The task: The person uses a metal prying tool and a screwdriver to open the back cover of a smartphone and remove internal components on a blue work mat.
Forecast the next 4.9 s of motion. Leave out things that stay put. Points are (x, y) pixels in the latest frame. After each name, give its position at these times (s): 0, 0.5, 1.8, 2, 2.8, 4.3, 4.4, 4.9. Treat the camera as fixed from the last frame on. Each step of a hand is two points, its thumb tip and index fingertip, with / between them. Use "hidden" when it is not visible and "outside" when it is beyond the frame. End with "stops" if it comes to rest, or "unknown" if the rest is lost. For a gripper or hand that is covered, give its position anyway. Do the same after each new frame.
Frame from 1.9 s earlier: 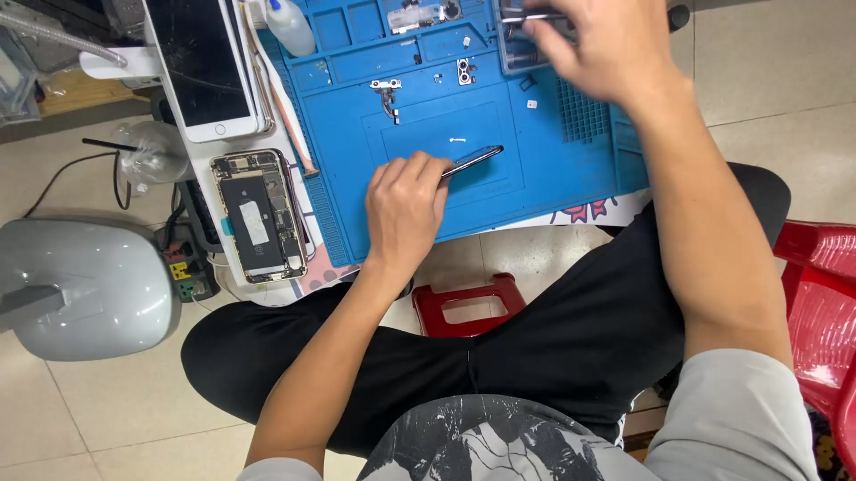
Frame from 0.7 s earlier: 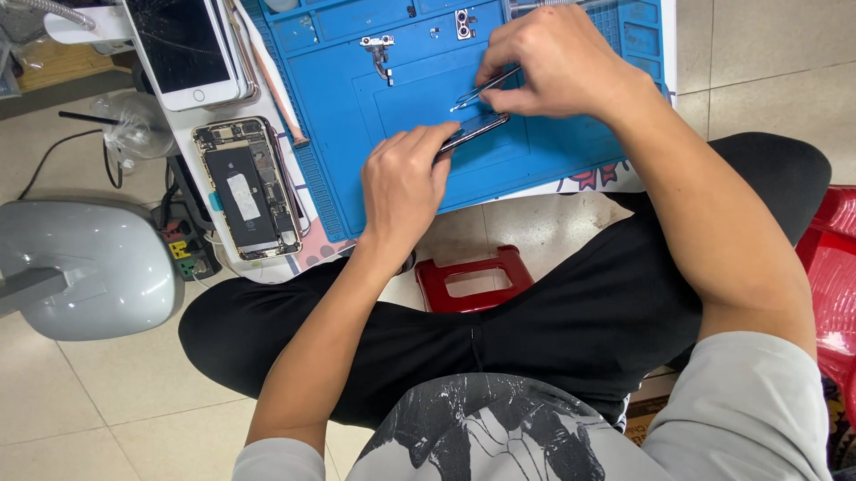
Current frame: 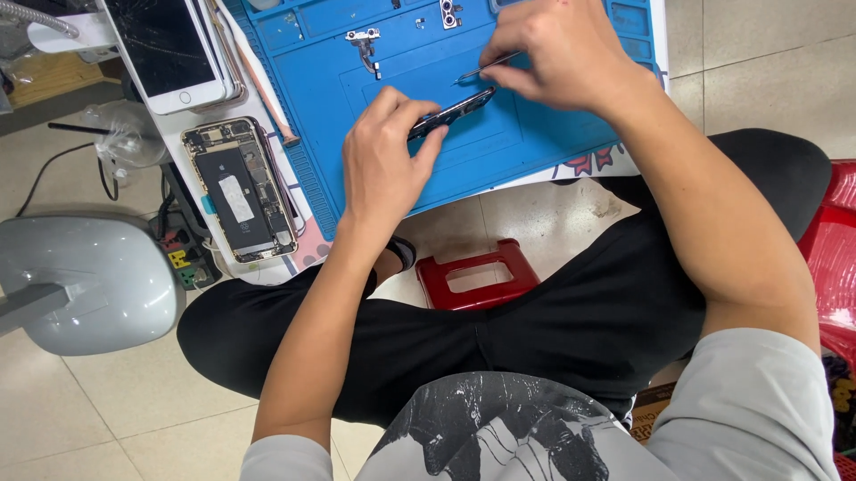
black smartphone frame: (441, 118) (440, 123) (428, 102) (428, 103) (431, 110) (440, 130) (444, 128) (447, 128)
curved metal tweezers: (492, 64) (522, 67) (506, 127) (502, 136) (497, 105) (558, 72) (567, 75) (528, 127)
round copper charging coil with black backing: hidden hidden (438, 130) (435, 142) hidden (436, 178) stops
left hand: (444, 126)/(437, 107) (440, 135)/(432, 121) (423, 85)/(424, 89) (422, 84)/(424, 87) (442, 111)/(431, 94) (445, 115)/(444, 109) (443, 113)/(449, 109) (454, 146)/(458, 135)
right hand: (486, 69)/(491, 63) (510, 74)/(517, 62) (487, 128)/(488, 132) (486, 137)/(483, 136) (480, 104)/(480, 99) (543, 69)/(536, 70) (555, 72)/(550, 73) (515, 127)/(505, 130)

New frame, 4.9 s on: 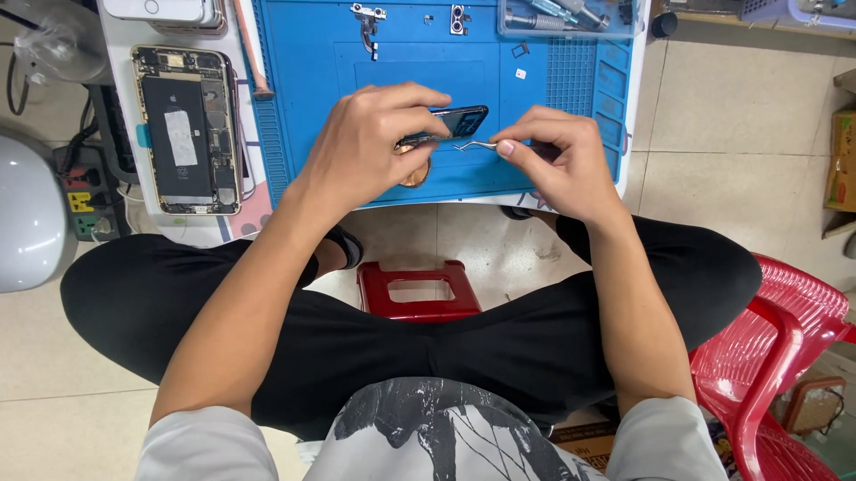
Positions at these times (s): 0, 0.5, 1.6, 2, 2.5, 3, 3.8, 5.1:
black smartphone frame: (433, 126) (438, 128) (438, 130) (435, 126) (436, 121) (436, 121) (444, 128) (457, 133)
curved metal tweezers: (511, 146) (505, 148) (489, 154) (489, 150) (475, 152) (472, 149) (492, 169) (477, 160)
left hand: (436, 145)/(443, 135) (453, 149)/(446, 148) (444, 146)/(436, 147) (428, 125)/(431, 131) (419, 118)/(422, 127) (422, 117)/(420, 130) (430, 140)/(459, 94) (415, 114)/(432, 128)
right hand: (499, 142)/(489, 143) (489, 144)/(479, 145) (478, 144)/(480, 149) (482, 140)/(487, 145) (472, 143)/(471, 150) (470, 143)/(468, 148) (497, 177)/(493, 161) (479, 161)/(476, 155)

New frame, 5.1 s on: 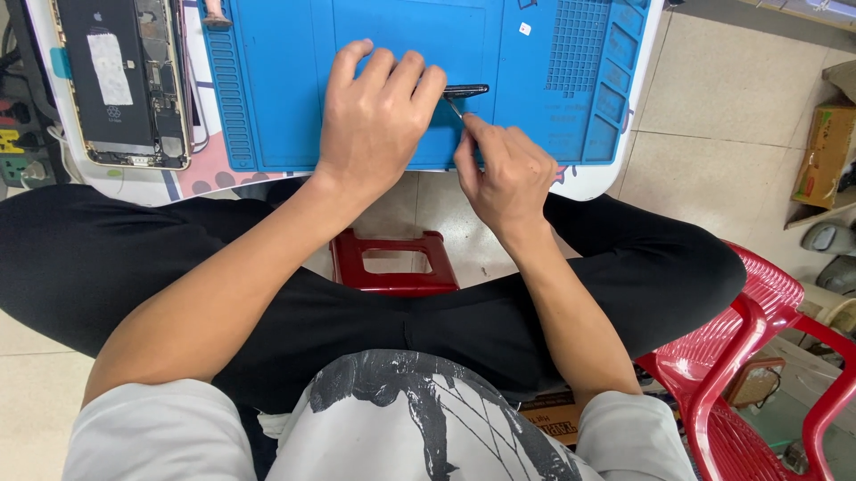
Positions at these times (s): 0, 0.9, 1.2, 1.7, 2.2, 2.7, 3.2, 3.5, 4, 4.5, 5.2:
curved metal tweezers: (468, 126) (467, 126) (466, 126) (644, 119) (652, 107) (620, 94) (591, 108) (592, 109) (588, 107) (596, 102) (493, 123)
left hand: (402, 64)/(420, 83) (404, 65)/(421, 82) (406, 66)/(421, 81) (401, 69)/(423, 87) (417, 84)/(426, 79) (420, 85)/(424, 81) (410, 76)/(424, 80) (402, 71)/(422, 81) stops
right hand: (471, 127)/(468, 120) (471, 127)/(465, 120) (470, 127)/(466, 121) (660, 119)/(657, 92) (634, 85)/(652, 62) (601, 82)/(603, 76) (574, 93)/(568, 89) (574, 95)/(567, 87) (573, 97)/(565, 91) (574, 91)/(574, 85) (465, 116)/(461, 114)

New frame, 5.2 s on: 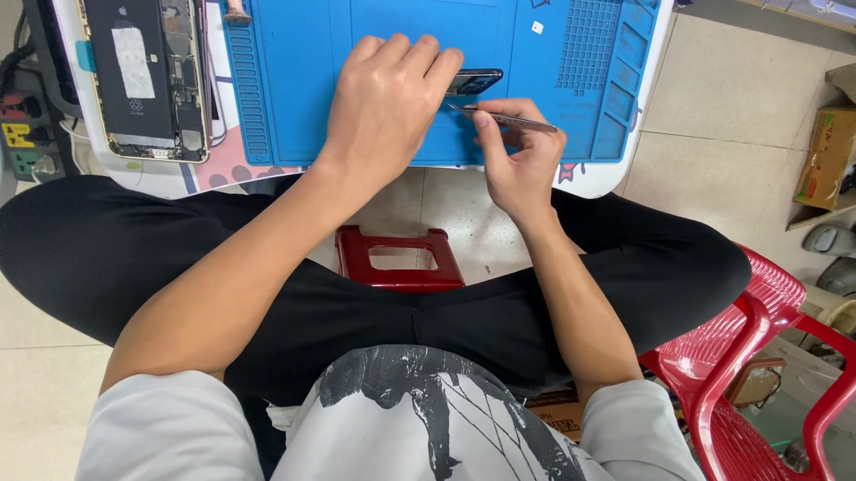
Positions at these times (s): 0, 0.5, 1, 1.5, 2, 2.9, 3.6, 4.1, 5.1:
curved metal tweezers: (508, 119) (497, 116) (496, 117) (494, 117) (494, 118) (547, 116) (502, 111) stops
silver screwdriver with gold cap: hidden hidden hidden hidden hidden hidden hidden outside (604, 95)
left hand: (421, 67)/(442, 63) (406, 72)/(436, 75) (407, 70)/(435, 77) (405, 69)/(434, 79) (409, 70)/(435, 75) (407, 68)/(445, 53) (430, 80)/(454, 59) (414, 77)/(452, 60) (424, 90)/(448, 64)
right hand: (481, 112)/(476, 110) (471, 109)/(469, 101) (468, 109)/(467, 101) (469, 108)/(466, 102) (469, 108)/(467, 102) (541, 111)/(531, 90) (538, 111)/(500, 100) outside (612, 82)/(628, 59)

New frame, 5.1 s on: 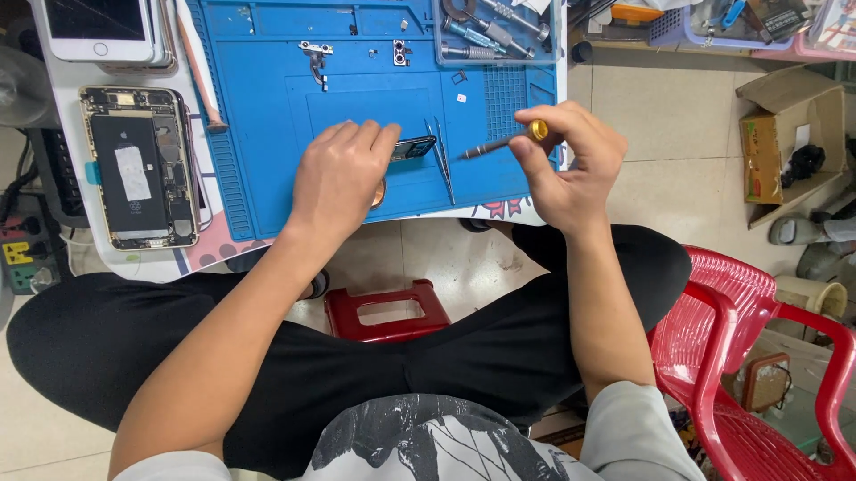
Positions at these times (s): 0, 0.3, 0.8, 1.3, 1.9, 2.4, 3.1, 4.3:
silver screwdriver with gold cap: (506, 142) (548, 146) (511, 135) (438, 143) (416, 127) (411, 130) stops
left hand: (377, 159)/(392, 137) (372, 161)/(385, 129) (372, 153)/(388, 127) (361, 144)/(379, 144) (376, 146)/(376, 138) (367, 143)/(374, 142) (385, 152)/(376, 136) (372, 141)/(373, 140)
right hand: (508, 132)/(516, 114) (560, 126)/(556, 130) (518, 120)/(514, 130) (440, 138)/(434, 142) (417, 117)/(421, 126) (410, 117)/(418, 132) (407, 119)/(414, 133) (404, 122)/(411, 135)

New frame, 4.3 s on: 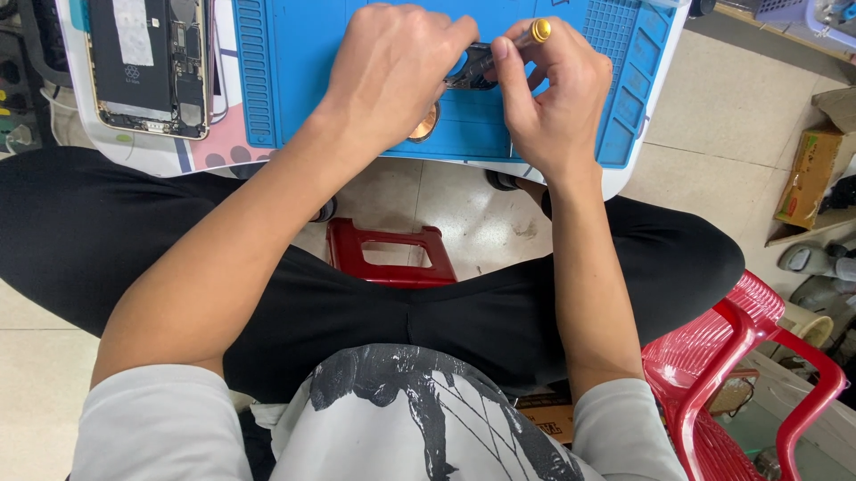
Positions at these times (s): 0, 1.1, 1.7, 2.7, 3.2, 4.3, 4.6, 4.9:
black smartphone frame: (455, 68) (456, 72) (456, 72) (464, 74) (473, 74) stops
silver screwdriver with gold cap: (499, 53) (499, 56) (495, 56) (575, 87) (576, 91) (570, 94) (570, 95) (602, 93)
left hand: (435, 56)/(440, 54) (423, 46)/(435, 61) (424, 42)/(436, 57) (484, 108)/(475, 77) (495, 108)/(486, 89) (495, 95)/(492, 99) (497, 93)/(493, 95) (501, 94)/(499, 91)
right hand: (503, 37)/(502, 58) (503, 39)/(500, 59) (498, 43)/(496, 58) (602, 83)/(585, 79) (600, 89)/(583, 84) (597, 91)/(578, 84) (598, 90)/(580, 85) (634, 86)/(608, 83)

